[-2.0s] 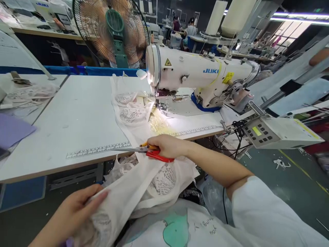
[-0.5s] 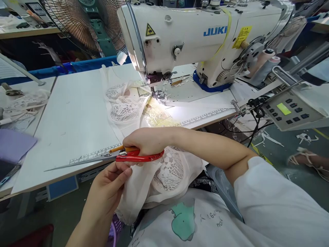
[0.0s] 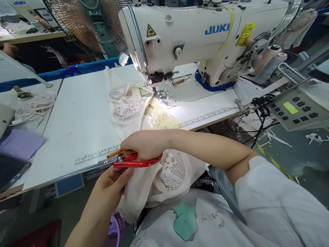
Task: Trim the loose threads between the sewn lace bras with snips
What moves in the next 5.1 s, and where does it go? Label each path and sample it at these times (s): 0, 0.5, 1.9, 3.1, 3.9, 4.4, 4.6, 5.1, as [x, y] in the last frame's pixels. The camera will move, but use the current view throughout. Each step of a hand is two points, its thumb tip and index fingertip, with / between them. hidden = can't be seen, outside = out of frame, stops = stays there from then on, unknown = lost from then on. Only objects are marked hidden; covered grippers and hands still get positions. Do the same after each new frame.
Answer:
scissors with red and yellow handles: [116, 159] [159, 175] [148, 180] hidden [167, 184] [172, 173] [175, 169] [197, 168]
pale pink lace bra: [154, 180] [136, 194] [125, 203] [160, 188] [162, 204] [163, 201] [163, 196] [161, 197]
left hand: [135, 167]/[133, 163] [120, 171]/[122, 177] [116, 175]/[118, 184] [140, 187]/[146, 180] [154, 184]/[162, 185] unknown
right hand: [136, 159]/[135, 156] [160, 192]/[168, 181] [146, 206]/[159, 185] unknown

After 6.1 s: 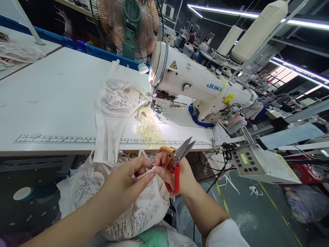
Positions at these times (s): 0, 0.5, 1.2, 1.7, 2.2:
scissors with red and yellow handles: [175, 161] [168, 178] [165, 180] [170, 175] [174, 170]
pale pink lace bra: [141, 209] [132, 208] [128, 207] [127, 207] [129, 204]
left hand: [154, 171]/[153, 172] [149, 166]/[139, 178] [148, 164]/[140, 172] [147, 165]/[138, 172] [144, 161]/[136, 170]
right hand: [151, 177]/[164, 165] [168, 197]/[171, 185] [157, 201]/[172, 187] unknown

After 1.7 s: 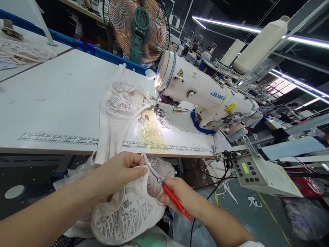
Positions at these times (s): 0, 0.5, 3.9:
scissors with red and yellow handles: [172, 181] [176, 176] [161, 185]
pale pink lace bra: [119, 107] [119, 107] [116, 197]

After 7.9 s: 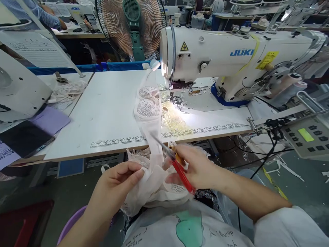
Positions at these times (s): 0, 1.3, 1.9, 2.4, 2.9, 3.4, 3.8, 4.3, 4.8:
scissors with red and yellow handles: [174, 159] [170, 176] [181, 170] [183, 171] [189, 176] [187, 176] [187, 177] [188, 176] [160, 162]
pale pink lace bra: [152, 185] [163, 193] [155, 192] [154, 192] [150, 198] [145, 195] [148, 197] [147, 195] [146, 200]
left hand: [146, 171]/[142, 170] [155, 177]/[160, 180] [124, 181]/[124, 182] unknown
right hand: [164, 181]/[172, 168] [180, 175]/[180, 171] [192, 173]/[192, 170] [192, 174]/[195, 170] [191, 176]/[190, 177] [191, 178]/[187, 179] [190, 180]/[184, 181] [189, 183]/[188, 182] [145, 176]/[151, 163]

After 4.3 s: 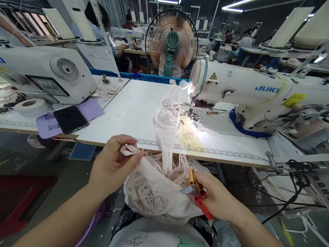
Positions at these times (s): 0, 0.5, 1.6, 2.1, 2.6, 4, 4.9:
scissors with red and yellow handles: [196, 190] [176, 167] [179, 173] [175, 172] [180, 176] [179, 178] [195, 151]
pale pink lace bra: [157, 193] [159, 195] [153, 185] [162, 183] [160, 183] [160, 180] [174, 191]
left hand: [140, 152]/[135, 145] [157, 154]/[156, 143] [151, 156]/[147, 157] unknown
right hand: [195, 198]/[194, 196] [160, 174]/[166, 165] [168, 183]/[174, 173] [179, 184]/[190, 177] [182, 189]/[194, 185] [176, 191]/[185, 187] [176, 158]/[185, 155]

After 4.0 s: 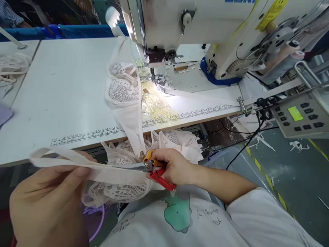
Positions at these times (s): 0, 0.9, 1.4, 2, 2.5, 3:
scissors with red and yellow handles: [149, 167] [149, 135] [169, 151] [167, 159] [166, 160] [164, 161]
pale pink lace bra: [121, 184] [135, 195] [124, 201] [123, 203] [122, 201] [121, 200]
left hand: [95, 165]/[86, 165] [134, 158]/[134, 157] [128, 157]/[124, 167] [134, 160]/[125, 170] [136, 160]/[127, 168] [135, 159]/[125, 166]
right hand: [148, 182]/[158, 173] [121, 158]/[141, 144] [163, 174]/[175, 155] [162, 184]/[179, 160] [162, 185]/[178, 163] [160, 184]/[175, 167]

